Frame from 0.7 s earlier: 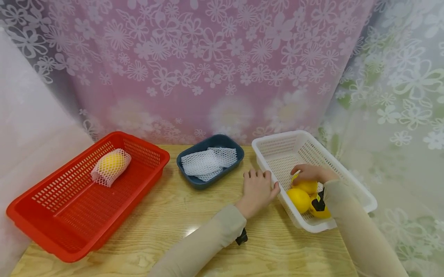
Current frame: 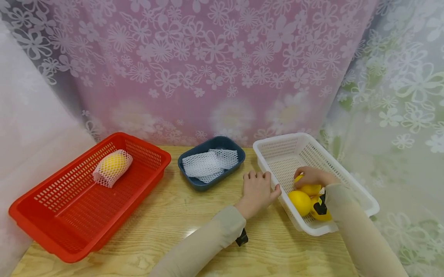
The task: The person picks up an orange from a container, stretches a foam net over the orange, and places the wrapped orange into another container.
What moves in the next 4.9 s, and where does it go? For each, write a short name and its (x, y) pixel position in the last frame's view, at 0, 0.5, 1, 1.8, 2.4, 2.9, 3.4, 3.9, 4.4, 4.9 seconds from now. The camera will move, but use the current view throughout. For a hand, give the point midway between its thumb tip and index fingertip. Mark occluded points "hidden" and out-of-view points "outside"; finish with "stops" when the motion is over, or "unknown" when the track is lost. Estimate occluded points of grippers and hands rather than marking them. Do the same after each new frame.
orange: (308, 185) (309, 180) (306, 172) (283, 179) (250, 204) (226, 220) (218, 218) stops
left hand: (276, 182) (276, 183) (277, 187) (274, 197) (253, 205) (235, 211) (224, 211) (219, 206) stops
right hand: (298, 183) (300, 176) (298, 171) (277, 182) (246, 206) (225, 223) (215, 217) (220, 212) stops

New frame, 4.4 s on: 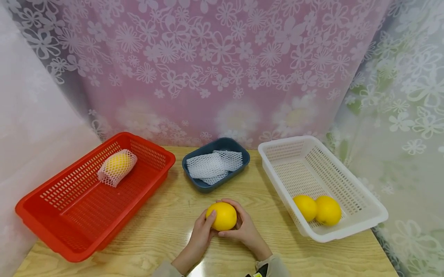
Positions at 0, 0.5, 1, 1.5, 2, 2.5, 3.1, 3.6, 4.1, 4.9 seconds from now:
left hand: (223, 208) (221, 208) (227, 215) (231, 217) stops
right hand: (226, 214) (226, 216) (225, 218) (225, 221) (236, 209) (233, 194) (218, 171) (211, 172) (211, 173) (213, 166)

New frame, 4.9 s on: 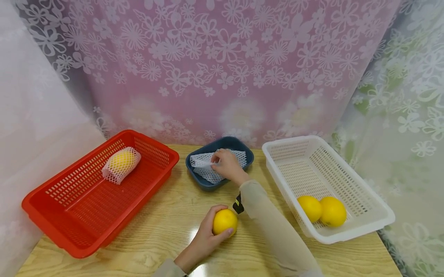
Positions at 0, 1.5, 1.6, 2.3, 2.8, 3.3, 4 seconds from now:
white foam net sleeve: (207, 161) (231, 175) (235, 178) (237, 193) (236, 193) (235, 194) (226, 207)
left hand: (235, 217) (235, 218) (235, 218) (235, 218) (235, 218) (232, 214) (226, 206)
right hand: (216, 165) (248, 182) (250, 185) (251, 196) (251, 198) (250, 200) (243, 211)

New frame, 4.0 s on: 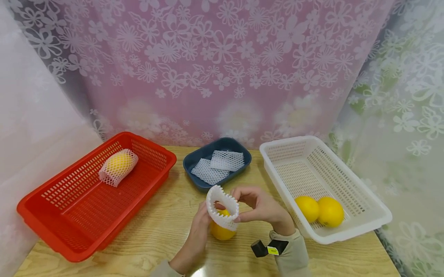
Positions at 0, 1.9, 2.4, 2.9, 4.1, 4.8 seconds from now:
white foam net sleeve: (223, 209) (223, 206) (230, 213) (229, 219) (221, 222) (221, 223)
left hand: (223, 207) (214, 203) (214, 207) (213, 213) stops
right hand: (239, 213) (242, 184) unknown

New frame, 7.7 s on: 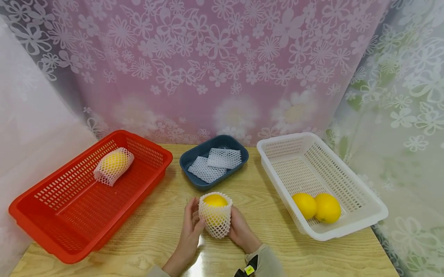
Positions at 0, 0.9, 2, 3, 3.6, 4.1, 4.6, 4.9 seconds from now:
orange: (215, 210) (203, 215) (199, 215) (199, 214) (206, 212) (206, 211) (205, 207) (205, 207)
white foam net sleeve: (216, 215) (205, 219) (200, 217) (200, 216) (206, 213) (206, 211) (205, 208) (205, 208)
left hand: (207, 206) (213, 217) (206, 213) (204, 210) (209, 209) (204, 206) (197, 205) (198, 203)
right hand: (224, 200) (219, 209) (213, 209) (214, 209) (220, 209) (221, 204) stops

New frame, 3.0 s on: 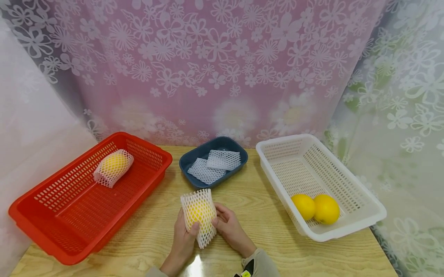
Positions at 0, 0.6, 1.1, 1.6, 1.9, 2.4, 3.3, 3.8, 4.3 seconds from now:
orange: (198, 215) (205, 213) (206, 212) (205, 208) (205, 208) (202, 209) (186, 210) (142, 194) (116, 166)
white foam net sleeve: (199, 217) (206, 214) (206, 212) (205, 209) (205, 209) (202, 210) (186, 210) (142, 194) (117, 164)
left hand: (204, 211) (208, 210) (203, 207) (197, 206) (197, 204) (200, 207) (189, 207) (144, 187) (122, 162)
right hand: (213, 210) (220, 210) (220, 205) (222, 204) (222, 203) (220, 206) (216, 204) (189, 187) (166, 177)

